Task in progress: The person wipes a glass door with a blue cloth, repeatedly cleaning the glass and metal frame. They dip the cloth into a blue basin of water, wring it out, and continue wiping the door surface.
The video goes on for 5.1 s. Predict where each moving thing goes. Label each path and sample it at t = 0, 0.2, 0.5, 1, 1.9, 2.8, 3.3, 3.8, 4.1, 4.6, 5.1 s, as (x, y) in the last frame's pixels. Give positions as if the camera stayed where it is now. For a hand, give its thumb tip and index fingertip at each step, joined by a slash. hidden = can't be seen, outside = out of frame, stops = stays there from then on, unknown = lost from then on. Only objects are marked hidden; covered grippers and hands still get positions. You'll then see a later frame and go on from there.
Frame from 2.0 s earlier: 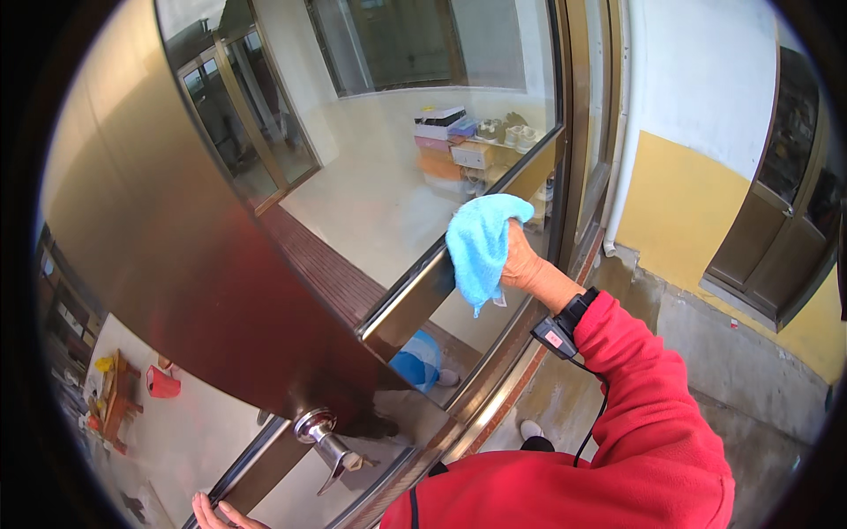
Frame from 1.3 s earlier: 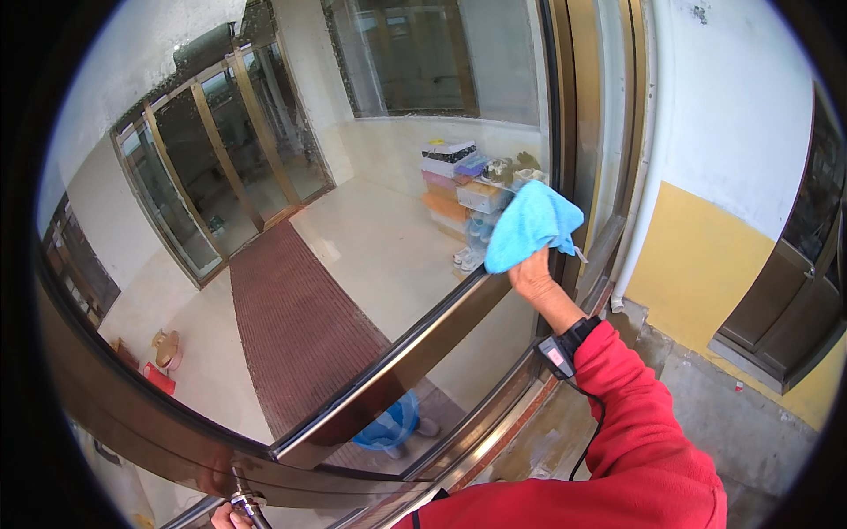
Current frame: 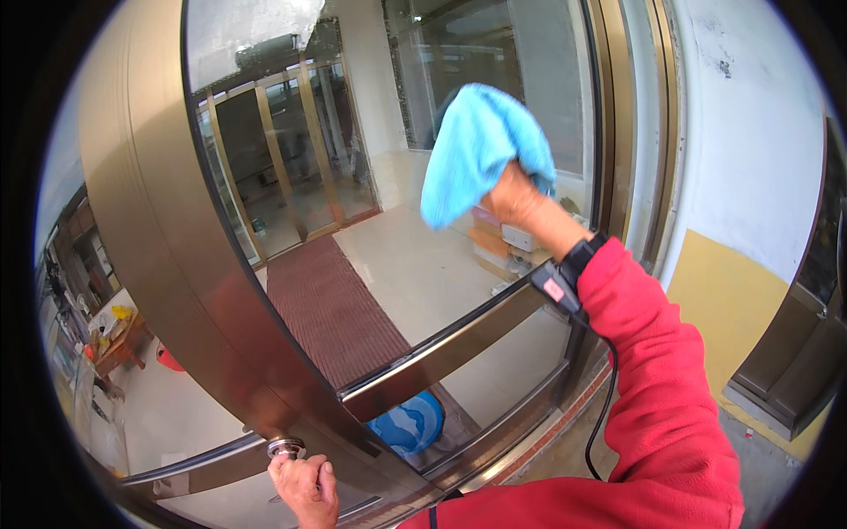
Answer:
light blue cloth: (482, 143) (498, 76) (398, 250) outside outside outside (525, 63) (324, 42) (515, 0) (468, 57) (440, 101)
left hand: (329, 466)/(323, 459) (330, 464)/(324, 457) (319, 463)/(318, 459) (304, 465)/(280, 454) (304, 464)/(286, 458) (304, 465)/(287, 459) (300, 465)/(285, 459) (296, 460)/(285, 454) (295, 462)/(284, 456) (295, 461)/(283, 453) (296, 466)/(287, 461)
right hand: (468, 180)/(456, 141) (451, 110)/(443, 83) (396, 274)/(370, 239) outside outside outside (505, 74)/(498, 50) (323, 80)/(303, 51) (488, 11)/outside (456, 79)/(451, 50) (446, 96)/(423, 59)

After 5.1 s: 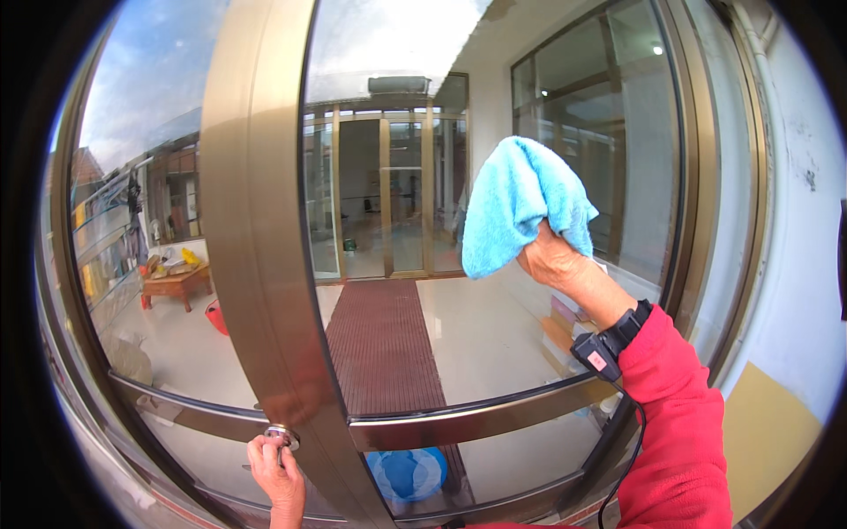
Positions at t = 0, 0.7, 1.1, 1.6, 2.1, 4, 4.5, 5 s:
light blue cloth: (523, 198) (373, 55) (382, 155) (524, 87) (541, 121) hidden hidden (555, 404)
left hand: (284, 453)/(279, 445) (291, 451)/(286, 441) (287, 450)/(284, 441) (282, 450)/(277, 441) (279, 450)/(275, 439) (246, 425)/(239, 415) (237, 420)/(236, 408) (241, 433)/(239, 422)
right hand: (527, 197)/(517, 154) (358, 95)/(349, 91) (372, 177)/(361, 164) (497, 113)/(493, 106) (525, 154)/(516, 137) unknown

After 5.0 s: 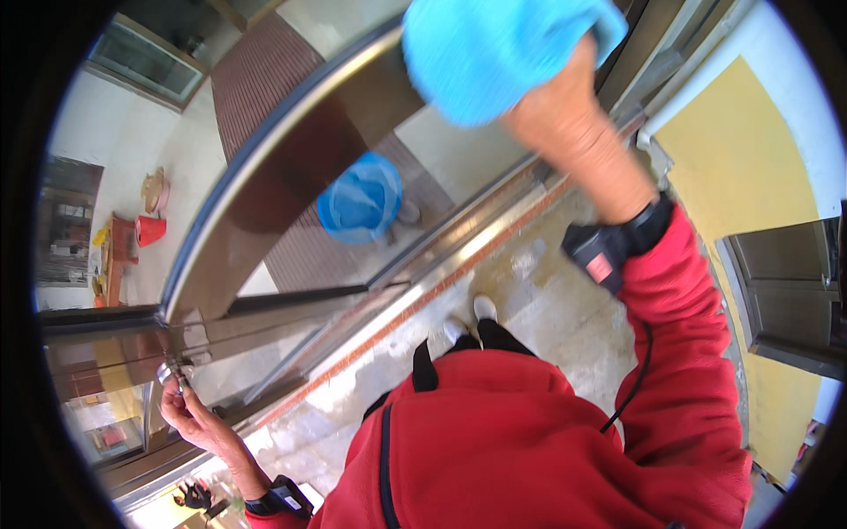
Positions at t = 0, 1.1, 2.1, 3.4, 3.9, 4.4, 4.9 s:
light blue cloth: (500, 46) hidden outside hidden hidden hidden hidden
left hand: (182, 391)/(172, 381) (188, 377)/(182, 373) (198, 375)/(188, 371) (206, 373)/(198, 370) (210, 374)/(198, 370) (221, 369)/(196, 365) (216, 376)/(194, 368)

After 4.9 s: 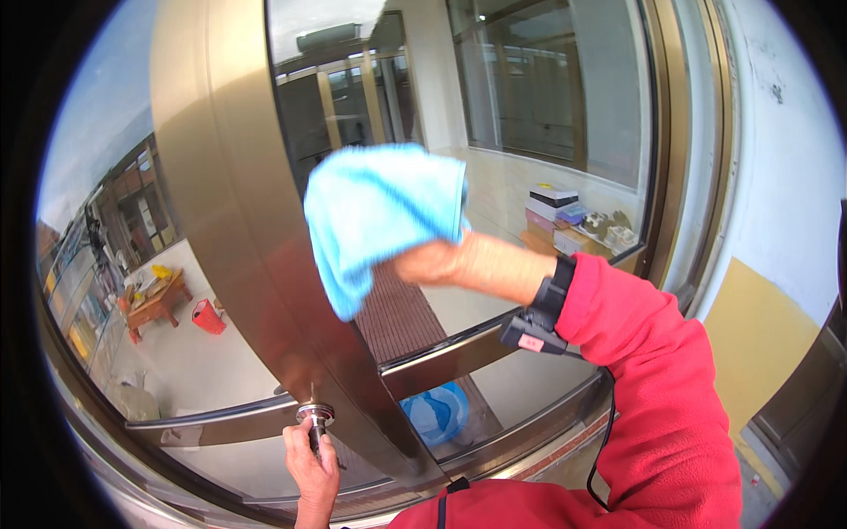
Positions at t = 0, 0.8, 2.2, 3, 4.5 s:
light blue cloth: (381, 212) (646, 246) (551, 356) (375, 354) (424, 417)
left hand: (324, 442)/(309, 424) (332, 449)/(318, 416) (318, 447)/(318, 414) (339, 460)/(330, 412) (313, 435)/(314, 398)
right hand: (369, 240)/(345, 221) (625, 221)/(629, 221) (540, 339)/(525, 346) (349, 363)/(346, 351) (389, 401)/(400, 398)

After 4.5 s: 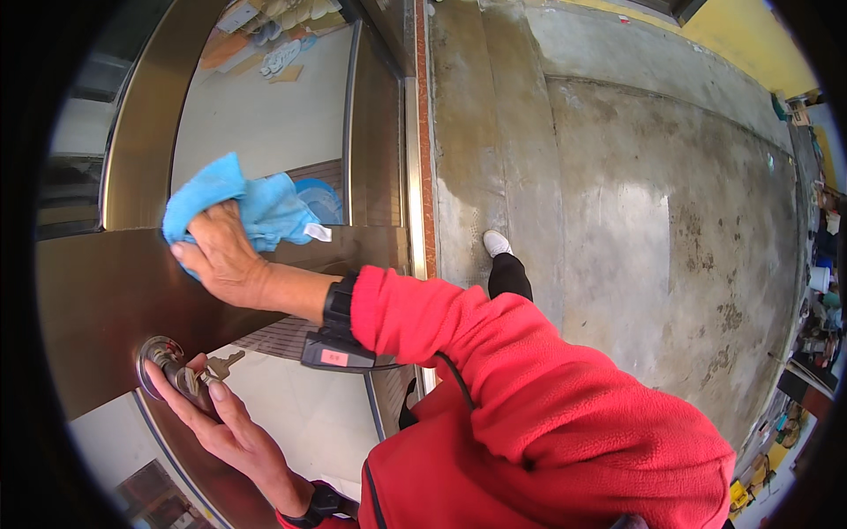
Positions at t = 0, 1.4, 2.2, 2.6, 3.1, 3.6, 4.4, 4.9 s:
light blue cloth: (245, 205) (234, 129) (243, 119) (245, 66) outside (356, 18) (369, 228) (371, 39)
left hand: (206, 384)/(157, 360) (247, 407)/(171, 399) (243, 398)/(168, 392) (218, 419)/(176, 394) (206, 451)/(210, 444) (148, 406)/(183, 413) (158, 420)/(201, 409) (191, 455)/(201, 452)
right hand: (204, 247)/(208, 230) (216, 175)/(207, 163) (205, 163)/(223, 168) (214, 96)/(216, 89) outside (341, 26)/(341, 28) (360, 244)/(354, 235) (362, 55)/(359, 47)

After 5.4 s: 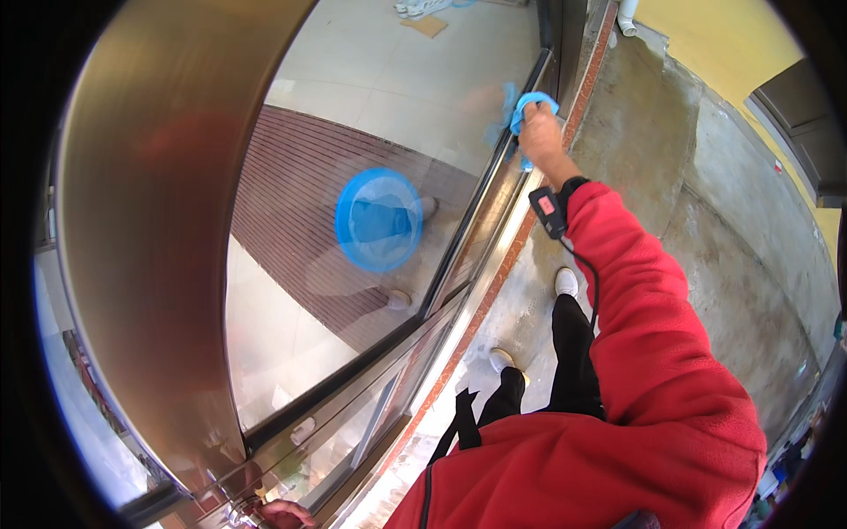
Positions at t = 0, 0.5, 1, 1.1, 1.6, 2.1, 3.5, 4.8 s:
light blue cloth: (533, 110) (445, 294) (498, 160) (518, 85) outside (370, 265) (437, 161) (416, 282)
left hand: (248, 528)/(263, 497) (248, 519)/(273, 493) (253, 519)/(296, 497) (254, 519)/(296, 497) (255, 519)/(281, 492) (258, 511)/(274, 474) (261, 519)/(271, 478) (261, 526)/(286, 491)
right hand: (527, 120)/(524, 111) (433, 306)/(437, 298) (495, 137)/(504, 135) (515, 63)/(524, 65) outside (358, 291)/(344, 278) (375, 194)/(388, 151) (385, 309)/(380, 286)

